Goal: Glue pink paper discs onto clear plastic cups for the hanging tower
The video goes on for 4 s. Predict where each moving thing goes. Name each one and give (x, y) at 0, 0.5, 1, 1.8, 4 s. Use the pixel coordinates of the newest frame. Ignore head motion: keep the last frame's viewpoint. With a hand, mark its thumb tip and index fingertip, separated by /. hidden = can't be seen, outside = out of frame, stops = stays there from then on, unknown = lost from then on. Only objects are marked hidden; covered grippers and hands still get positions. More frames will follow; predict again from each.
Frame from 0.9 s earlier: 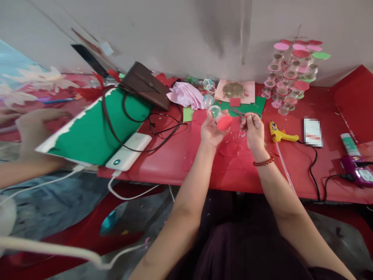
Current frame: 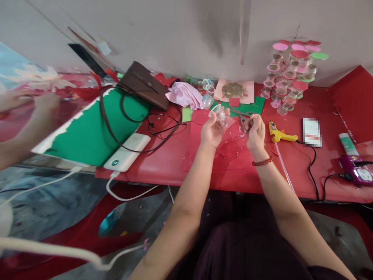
clear plastic cup with red base: (221, 116) (233, 114) (224, 113) (217, 108) (217, 114)
small red paper square: (234, 102) (234, 102) (234, 102) (234, 102) (246, 85)
left hand: (215, 109)/(222, 109) (241, 119)/(234, 106) (230, 117)/(222, 106) (219, 102)/(217, 102) (221, 116)/(215, 106)
right hand: (256, 111)/(251, 121) (246, 117)/(247, 117) (249, 115)/(248, 121) (229, 140)/(226, 136) (249, 85)/(248, 84)

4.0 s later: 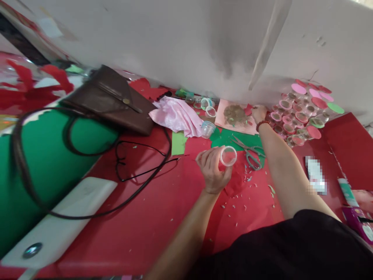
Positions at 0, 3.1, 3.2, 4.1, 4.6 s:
small red paper square: (248, 110) (242, 113) (242, 112) (240, 123) (239, 132)
right hand: (252, 110)/(250, 108) (242, 115)/(242, 112) (241, 115)/(242, 111) unknown

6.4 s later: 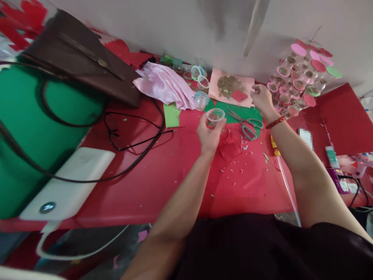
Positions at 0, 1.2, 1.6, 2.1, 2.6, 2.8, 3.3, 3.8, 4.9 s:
clear plastic cup with red base: (214, 118) (243, 160) (243, 160) (243, 160) (243, 160) (243, 160) (243, 160) (244, 147) (243, 146)
yellow hot glue gun: (274, 145) (274, 145) (274, 145) (274, 145) (274, 145) (276, 145) (302, 138) (287, 137) (274, 150)
left hand: (225, 118)/(215, 112) (234, 169)/(231, 147) (217, 170)/(219, 161) (209, 168)/(212, 173) (209, 169)/(209, 162) (209, 170)/(210, 163) (222, 168)/(220, 160) (244, 153)/(241, 148) (248, 155)/(242, 140)

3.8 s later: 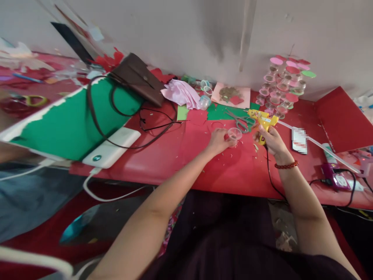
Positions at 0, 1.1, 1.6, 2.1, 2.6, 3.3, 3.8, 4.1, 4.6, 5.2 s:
yellow hot glue gun: (264, 121) (254, 133) (252, 125) (249, 123) (249, 122) (252, 123) (252, 122) (253, 123) (255, 124) (257, 126)
right hand: (258, 125)/(253, 130) (249, 134)/(249, 143) (245, 128)/(255, 141) (242, 127)/(255, 140) (242, 126)/(256, 140) (244, 127)/(258, 140) (244, 127)/(259, 139) (245, 128)/(260, 140) (247, 129)/(264, 144) (248, 132)/(267, 147)

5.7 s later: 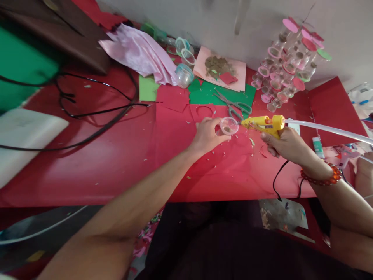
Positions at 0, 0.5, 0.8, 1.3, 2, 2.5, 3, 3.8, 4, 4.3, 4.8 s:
yellow hot glue gun: (265, 124) (266, 128) (266, 131) (265, 133) (261, 135) (258, 134) (256, 131) (252, 128) (251, 127) (249, 125) (248, 122)
left hand: (229, 137)/(226, 126) (230, 138)/(226, 126) (229, 137)/(226, 126) (229, 137)/(226, 125) (229, 138)/(226, 124) (229, 137)/(225, 122) (229, 137)/(227, 121) (230, 137)/(227, 121) (230, 136)/(227, 120) (230, 136)/(227, 119) (230, 136)/(226, 117)
right hand: (254, 132)/(274, 151) (254, 137)/(272, 154) (255, 140)/(271, 154) (253, 144)/(270, 157) (250, 144)/(265, 157) (246, 144)/(265, 157) (245, 141)/(264, 157) (240, 139)/(261, 154) (239, 138)/(260, 153) (237, 137)/(262, 152) (235, 133)/(261, 150)

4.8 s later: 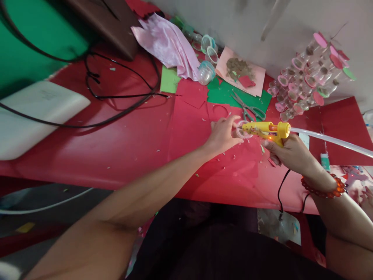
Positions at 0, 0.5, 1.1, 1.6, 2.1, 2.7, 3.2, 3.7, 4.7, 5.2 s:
yellow hot glue gun: (268, 130) (266, 126) (267, 124) (273, 123) (281, 124) (283, 128) (292, 140) (287, 136) (311, 141) (311, 141)
left hand: (242, 140)/(240, 120) (242, 140)/(240, 119) (242, 140)/(240, 118) (241, 140)/(240, 118) (241, 141)/(240, 118) (242, 140)/(240, 118) (226, 128)/(233, 118) unknown
right hand: (254, 139)/(276, 159) (254, 136)/(276, 158) (256, 133)/(276, 154) (257, 132)/(274, 151) (257, 132)/(275, 152) (263, 135)/(280, 155) (281, 145)/(282, 141) (278, 142)/(279, 138) unknown

